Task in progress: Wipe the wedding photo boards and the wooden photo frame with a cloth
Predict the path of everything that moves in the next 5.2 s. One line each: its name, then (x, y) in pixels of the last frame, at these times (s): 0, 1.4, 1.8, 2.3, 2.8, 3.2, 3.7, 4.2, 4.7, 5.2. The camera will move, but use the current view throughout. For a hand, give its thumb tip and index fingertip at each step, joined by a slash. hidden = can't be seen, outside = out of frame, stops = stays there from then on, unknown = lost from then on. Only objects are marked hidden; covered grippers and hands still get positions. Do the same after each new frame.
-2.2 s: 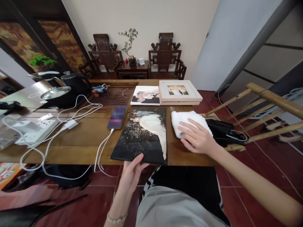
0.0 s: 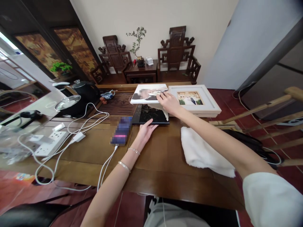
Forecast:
white wedding photo board: (150, 93) (152, 102) stops
white cloth: (204, 151) (204, 151) (204, 151) (204, 151) (204, 151) (204, 151) (204, 151) (230, 144) (213, 145) (210, 144)
wooden photo frame: (192, 98) (192, 98) (192, 98) (192, 98) (203, 82) (186, 117) (163, 141) (171, 157) (185, 158) (183, 153)
left hand: (153, 120)/(151, 118) (155, 111)/(156, 113) (155, 112)/(155, 117) (174, 105)/(168, 107) (175, 95)/(171, 97) (146, 123)/(150, 120) (129, 153)/(134, 147) (143, 159)/(144, 155) (159, 155)/(157, 151) (154, 153)/(155, 138)
right hand: (163, 100)/(157, 95) (174, 107)/(169, 106) (213, 105)/(215, 101) (208, 103)/(210, 105) (231, 93)/(228, 95) (247, 145)/(232, 136) (199, 160)/(195, 155) (224, 155)/(229, 149) (223, 167)/(204, 153) (216, 164)/(202, 150)

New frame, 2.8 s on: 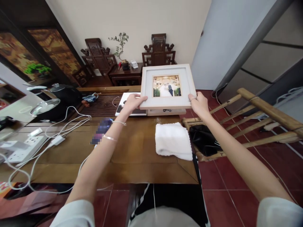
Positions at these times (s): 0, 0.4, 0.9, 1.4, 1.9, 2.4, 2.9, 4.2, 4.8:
white cloth: (173, 140) (173, 140) (173, 140) (190, 135) (179, 138) (178, 137) (173, 129) (177, 152) (173, 131)
wooden photo frame: (167, 86) (147, 115) (134, 136) (143, 149) (154, 148) (154, 146) (154, 144) stops
left hand: (148, 97)/(145, 99) (120, 123)/(125, 119) (106, 149)/(111, 145) (120, 154)/(122, 151) (133, 149)/(134, 146) (131, 148)/(133, 135) (132, 148)/(140, 139) (135, 145)/(140, 138) (136, 145)/(140, 137)
right hand: (190, 95)/(190, 96) (192, 133)/(186, 128) (169, 150)/(166, 147) (186, 144)/(189, 139) (185, 154)/(171, 144) (181, 152)/(171, 142) (174, 139)/(161, 132) (180, 169)/(162, 156) (175, 143)/(163, 133)

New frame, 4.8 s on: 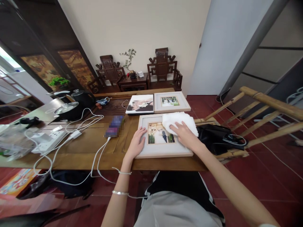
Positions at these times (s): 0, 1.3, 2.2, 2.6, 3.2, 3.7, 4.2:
white cloth: (179, 124) (182, 117) (180, 126) (181, 130) (180, 129) (177, 120) (179, 131)
right hand: (182, 134)/(170, 126) (183, 125)/(172, 122) (182, 138)/(169, 133) (188, 142)/(172, 134) (183, 140)/(169, 135) (179, 129)/(168, 122) (181, 142)/(169, 139)

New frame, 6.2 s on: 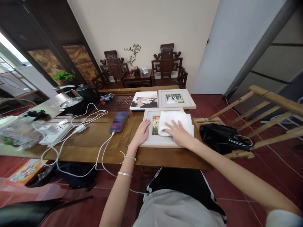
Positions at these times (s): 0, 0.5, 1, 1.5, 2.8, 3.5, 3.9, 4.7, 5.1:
white cloth: (175, 124) (169, 125) (168, 123) (162, 126) (191, 116) (186, 112) (193, 133) (181, 111) (189, 137)
right hand: (176, 133)/(163, 130) (174, 135)/(158, 130) (169, 132)/(156, 130) (159, 136)/(151, 135) (191, 124)/(180, 124) (188, 118)/(176, 113) (201, 147)/(183, 143) (177, 119)/(170, 114) (190, 148)/(176, 144)

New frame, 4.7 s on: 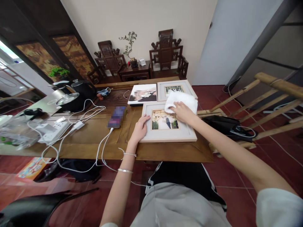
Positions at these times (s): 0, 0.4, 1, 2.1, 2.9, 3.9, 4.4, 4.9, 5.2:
white cloth: (181, 103) (189, 131) (181, 101) (179, 101) (175, 114) (173, 120) (175, 111) (166, 130) (161, 110)
left hand: (145, 123)/(152, 117) (145, 124)/(152, 117) (145, 123)/(152, 118) (146, 123)/(152, 118) (147, 123)/(152, 117) (148, 123)/(152, 117) (148, 123)/(152, 117) (147, 118)/(150, 115) (146, 118)/(146, 110)
right hand: (178, 112)/(170, 108) (191, 142)/(176, 138) (180, 110)/(170, 105) (179, 111)/(167, 107) (177, 125)/(163, 122) (176, 131)/(161, 128) (175, 121)/(162, 119) (170, 141)/(153, 141) (157, 120)/(149, 118)

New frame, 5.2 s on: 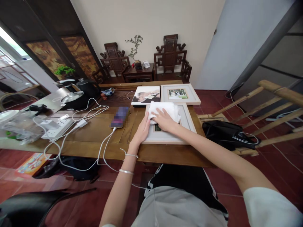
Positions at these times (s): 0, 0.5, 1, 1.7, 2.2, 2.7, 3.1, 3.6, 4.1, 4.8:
white cloth: (164, 113) (165, 126) (192, 128) (199, 129) (193, 107) (193, 130) (183, 104) (189, 134) (166, 105) (192, 110)
left hand: (149, 119)/(149, 112) (149, 118)/(151, 113) (148, 122)/(155, 116) stops
right hand: (160, 122)/(152, 120) (162, 135)/(154, 137) (191, 138)/(178, 138) (197, 141)/(182, 140) (190, 115)/(180, 113) (194, 143)/(177, 139) (184, 113)/(173, 108) (189, 145)/(174, 141) (167, 114)/(156, 110) (190, 117)/(179, 116)

